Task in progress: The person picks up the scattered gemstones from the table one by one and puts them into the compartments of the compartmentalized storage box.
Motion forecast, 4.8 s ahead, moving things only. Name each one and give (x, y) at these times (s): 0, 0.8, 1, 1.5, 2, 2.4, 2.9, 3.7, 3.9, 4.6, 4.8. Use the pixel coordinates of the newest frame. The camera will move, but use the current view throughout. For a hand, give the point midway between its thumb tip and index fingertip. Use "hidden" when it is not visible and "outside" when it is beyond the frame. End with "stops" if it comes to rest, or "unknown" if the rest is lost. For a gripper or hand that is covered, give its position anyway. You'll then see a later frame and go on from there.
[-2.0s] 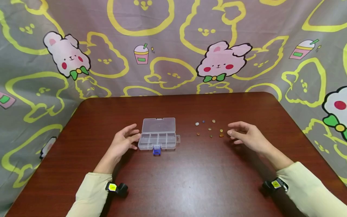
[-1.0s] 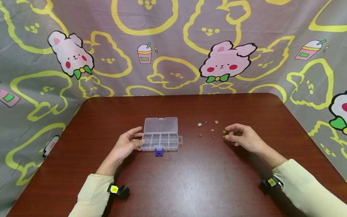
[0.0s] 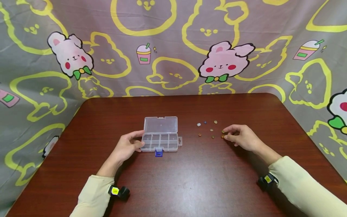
amber orange gemstone: (222, 136) (222, 136) (222, 136) (222, 136) (220, 135) (215, 135) (207, 135) (193, 134) (190, 133) (180, 133) (176, 133)
right hand: (224, 135) (223, 136) (223, 136) (224, 137) (222, 137) (216, 137) (207, 137) (194, 136) (190, 135) (180, 134) (176, 135)

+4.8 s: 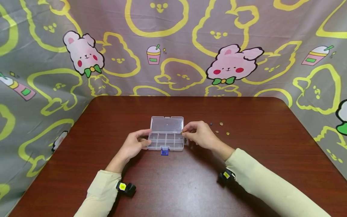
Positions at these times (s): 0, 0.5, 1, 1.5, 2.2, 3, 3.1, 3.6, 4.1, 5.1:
amber orange gemstone: (182, 133) (175, 134) (167, 134) (162, 134) (154, 135) (154, 138) stops
right hand: (182, 134) (174, 135) (167, 135) (162, 135) (154, 136) (157, 136) (158, 136) (171, 137) (191, 139) (218, 142)

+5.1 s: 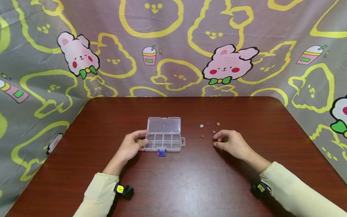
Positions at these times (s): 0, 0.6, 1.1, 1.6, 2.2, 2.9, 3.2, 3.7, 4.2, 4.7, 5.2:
small olive gemstone: (215, 139) (215, 139) (215, 139) (214, 137) (203, 136) (186, 134) (180, 133) (169, 134) (162, 136) (159, 136) hidden
right hand: (215, 142) (215, 139) (215, 140) (215, 139) (204, 137) (186, 135) (179, 135) (169, 136) (162, 138) (158, 137) (157, 137)

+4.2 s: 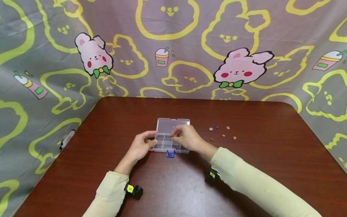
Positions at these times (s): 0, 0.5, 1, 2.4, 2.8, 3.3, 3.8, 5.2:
right hand: (171, 139) (168, 138) (167, 138) (208, 140) (222, 143) (232, 142) (235, 140) (236, 138)

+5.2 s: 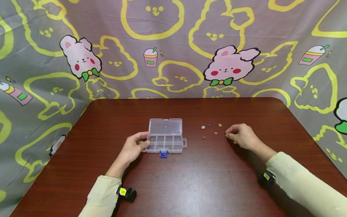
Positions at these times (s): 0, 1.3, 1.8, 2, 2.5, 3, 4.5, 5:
yellow-green gemstone: (226, 134) (221, 132) (215, 133) (213, 133) (208, 134) (201, 135) (184, 134) (178, 135)
right hand: (227, 135) (222, 133) (216, 135) (214, 136) (208, 136) (202, 137) (184, 136) (178, 137)

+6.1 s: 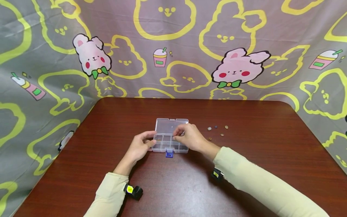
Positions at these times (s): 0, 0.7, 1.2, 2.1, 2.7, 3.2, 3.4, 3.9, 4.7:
orange-brown gemstone: (210, 139) (210, 139) (210, 139) (210, 139) (210, 139) (210, 139) (210, 139) (210, 139) (203, 137)
right hand: (173, 138) (183, 137) (199, 140) (212, 140) (210, 140) (210, 140) (210, 140) (210, 140) (203, 139)

